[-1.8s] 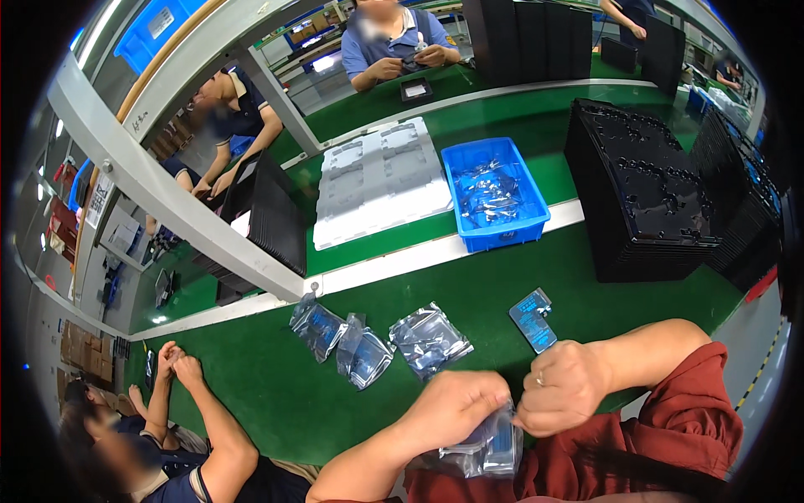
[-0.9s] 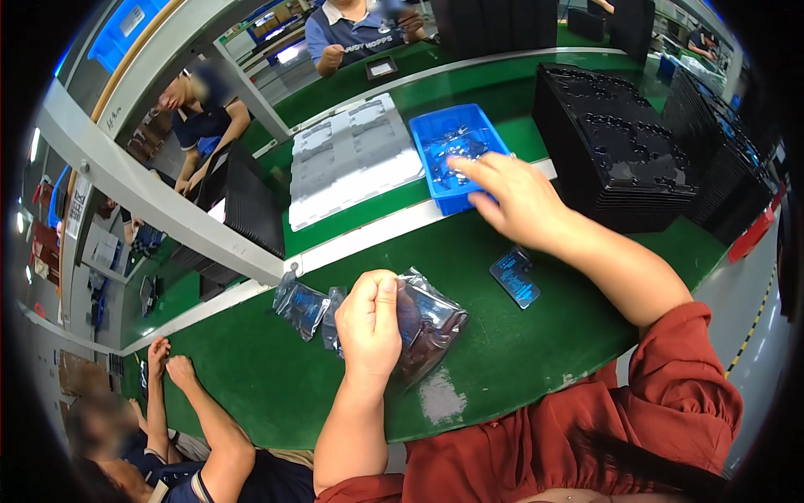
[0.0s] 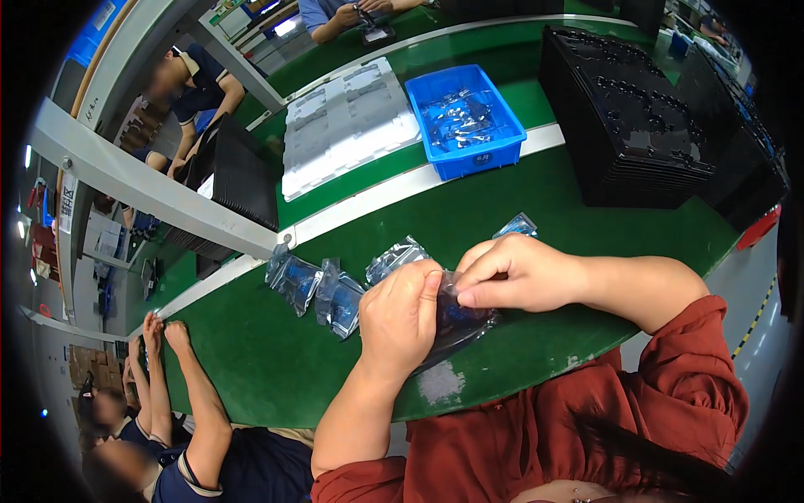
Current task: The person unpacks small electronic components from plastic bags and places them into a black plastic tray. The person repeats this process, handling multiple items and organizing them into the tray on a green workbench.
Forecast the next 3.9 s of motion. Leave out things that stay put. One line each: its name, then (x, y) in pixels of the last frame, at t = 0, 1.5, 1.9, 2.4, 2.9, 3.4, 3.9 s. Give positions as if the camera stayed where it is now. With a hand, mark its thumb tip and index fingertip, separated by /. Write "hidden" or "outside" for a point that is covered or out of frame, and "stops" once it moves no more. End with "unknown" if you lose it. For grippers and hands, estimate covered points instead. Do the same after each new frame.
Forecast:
silver anti-static bag: (459, 321) (405, 310) (405, 310) hidden hidden hidden hidden
silver anti-static bag: (293, 278) (292, 271) (280, 257) (413, 231) (465, 306) (464, 348) (454, 362)
blue circuit board: (457, 311) (510, 257) (510, 259) (520, 230) stops
blue circuit board: (295, 278) hidden hidden (422, 233) (473, 302) (474, 341) hidden
left hand: (436, 271)/(434, 273) (321, 284)/(294, 248) (297, 270)/(280, 251) (437, 279)/(450, 243) (444, 270)/(443, 241) (458, 300)/(454, 302) (451, 296)/(454, 308)
right hand: (469, 299)/(461, 295) (495, 231)/(494, 215) (493, 247)/(491, 232) (464, 327)/(427, 240) (459, 306)/(465, 298) (475, 308)/(484, 295) (521, 359)/(539, 350)

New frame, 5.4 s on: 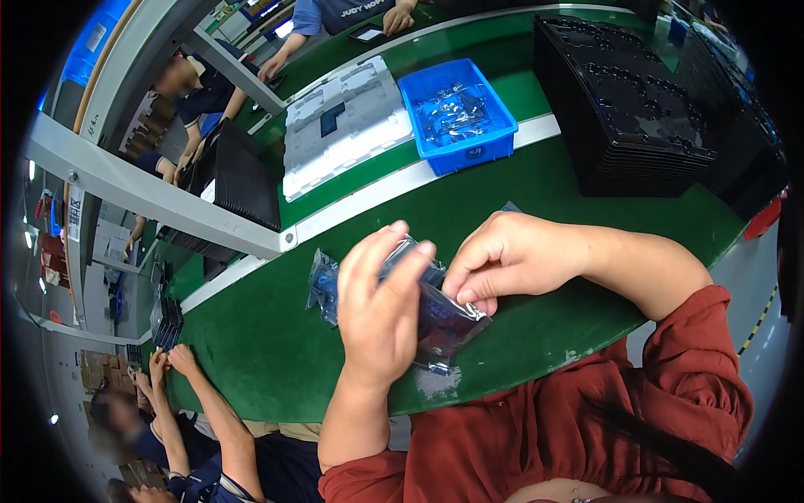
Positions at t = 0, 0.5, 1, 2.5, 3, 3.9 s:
silver anti-static bag: (433, 314) (439, 327) (463, 339) (426, 332) stops
silver anti-static bag: (324, 285) (324, 285) (324, 285) (324, 285) (352, 256) (443, 265)
blue circuit board: (437, 314) (435, 333) (461, 339) (496, 231) stops
blue circuit board: (327, 288) (327, 288) (327, 288) (327, 288) (352, 262) (444, 272)
left hand: (413, 275)/(422, 242) (436, 302)/(419, 294) (459, 319)/(449, 312) (325, 277)/(299, 250) (330, 251)/(327, 235) (253, 296)/(233, 298)
right hand: (465, 301)/(455, 301) (470, 313)/(460, 300) (458, 303)/(457, 301) (491, 219)/(488, 199) (445, 290)/(425, 193) (461, 235)/(452, 236)

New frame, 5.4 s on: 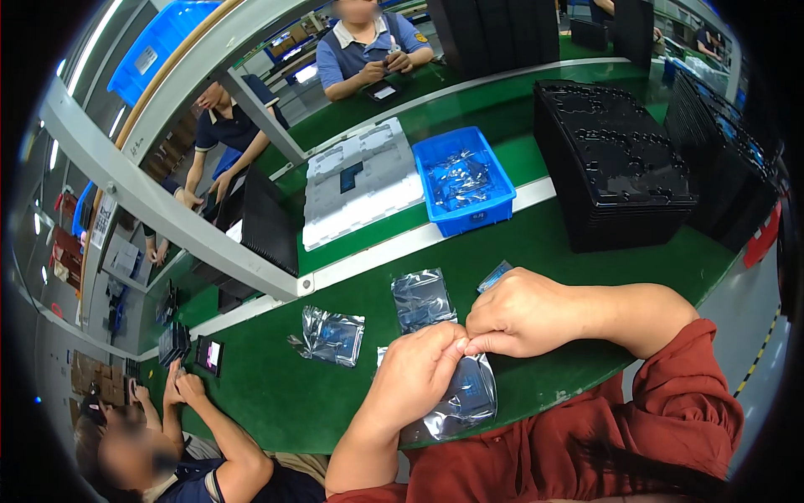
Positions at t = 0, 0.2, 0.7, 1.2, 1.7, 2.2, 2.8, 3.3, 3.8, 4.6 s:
silver anti-static bag: (459, 390) (458, 396) (398, 349) (433, 344) (433, 342) (439, 343) (443, 357) (443, 333) (443, 333) hidden
silver anti-static bag: (330, 336) (330, 336) (330, 336) (330, 336) (330, 336) (330, 336) (330, 336) (343, 337) (333, 341) (480, 364)
blue circuit board: (467, 390) (468, 395) (392, 342) (430, 347) (435, 340) (442, 339) (505, 296) stops
blue circuit board: (335, 337) (335, 337) (335, 337) (335, 337) (335, 337) (335, 337) (335, 337) (345, 339) (335, 340) (477, 366)
torn silver bag strip: hidden hidden (498, 375) hidden hidden hidden (537, 411) stops
left hand: (464, 342)/(463, 343) (466, 342)/(464, 346) (369, 291)/(375, 298) (407, 308)/(412, 306) (418, 316)/(416, 309) (430, 315)/(429, 308) (434, 314)/(426, 304) (332, 319)/(331, 291) (321, 320)/(316, 317) (458, 325)/(457, 322)
right hand: (472, 350)/(484, 339) (472, 353)/(490, 339) (513, 410)/(516, 398) (469, 300)/(449, 295) (462, 330)/(455, 321) (459, 335)/(456, 327) (496, 274)/(498, 272) (487, 283)/(487, 270) (481, 300)/(480, 290) (462, 339)/(480, 329)

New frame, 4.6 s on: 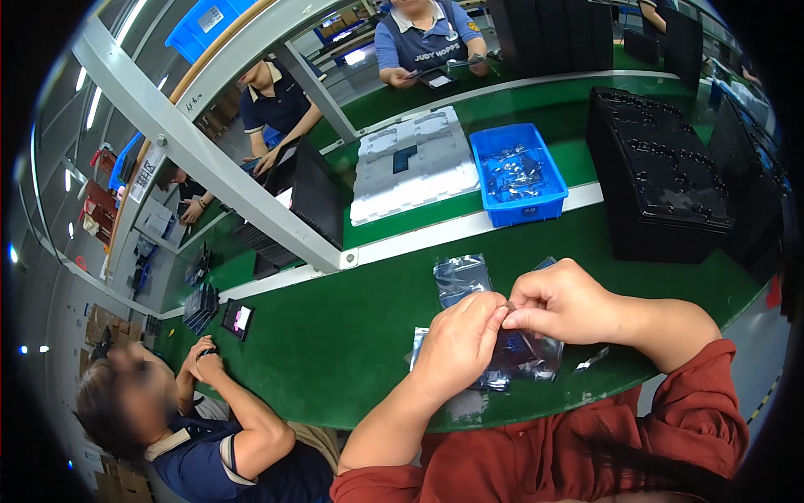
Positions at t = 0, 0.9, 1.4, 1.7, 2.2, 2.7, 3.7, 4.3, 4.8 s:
silver anti-static bag: (521, 350) (447, 317) (474, 320) (483, 322) (484, 323) (495, 308) (482, 309) (480, 340) (476, 393)
blue circuit board: (518, 352) (443, 313) (472, 318) (480, 317) (483, 320) (494, 297) (504, 265) (521, 301) (545, 286)
left hand: (502, 312)/(501, 308) (406, 271)/(415, 282) (444, 285)/(450, 289) (449, 285)/(454, 288) (451, 287)/(455, 286) (484, 308)/(483, 298) (475, 298)/(454, 265) (474, 345)/(456, 280) (470, 383)/(459, 335)
right hand: (506, 324)/(522, 318) (533, 360)/(520, 354) (543, 177)/(537, 170) (544, 167)/(531, 152) (487, 306)/(491, 317) (491, 274)/(490, 291) (511, 256)/(516, 261) (525, 319)/(516, 282) (480, 359)/(472, 348)

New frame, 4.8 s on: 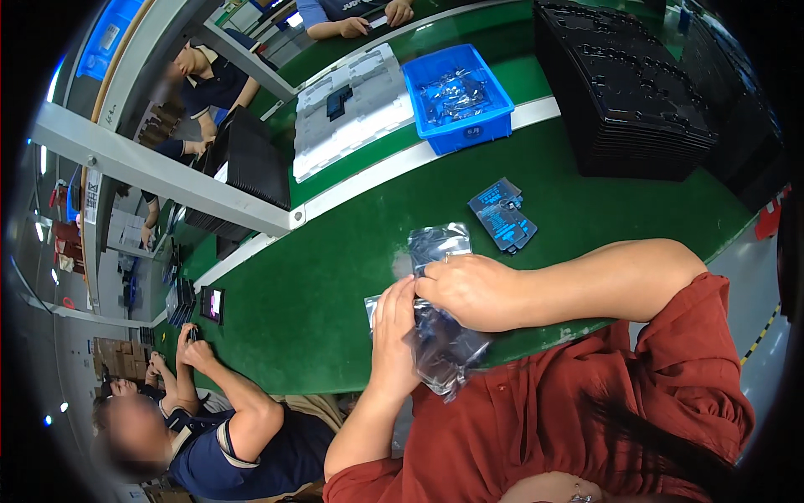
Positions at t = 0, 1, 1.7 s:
silver anti-static bag: (442, 340) (426, 350) (414, 370)
silver anti-static bag: (440, 244) (440, 244) (393, 324)
torn silver bag strip: (537, 351) (537, 351) (427, 436)
left hand: (439, 328)/(415, 279) (403, 332)/(394, 314) (391, 344)/(387, 331)
right hand: (442, 302)/(431, 291) (414, 319)/(399, 290) (398, 312)/(392, 299)

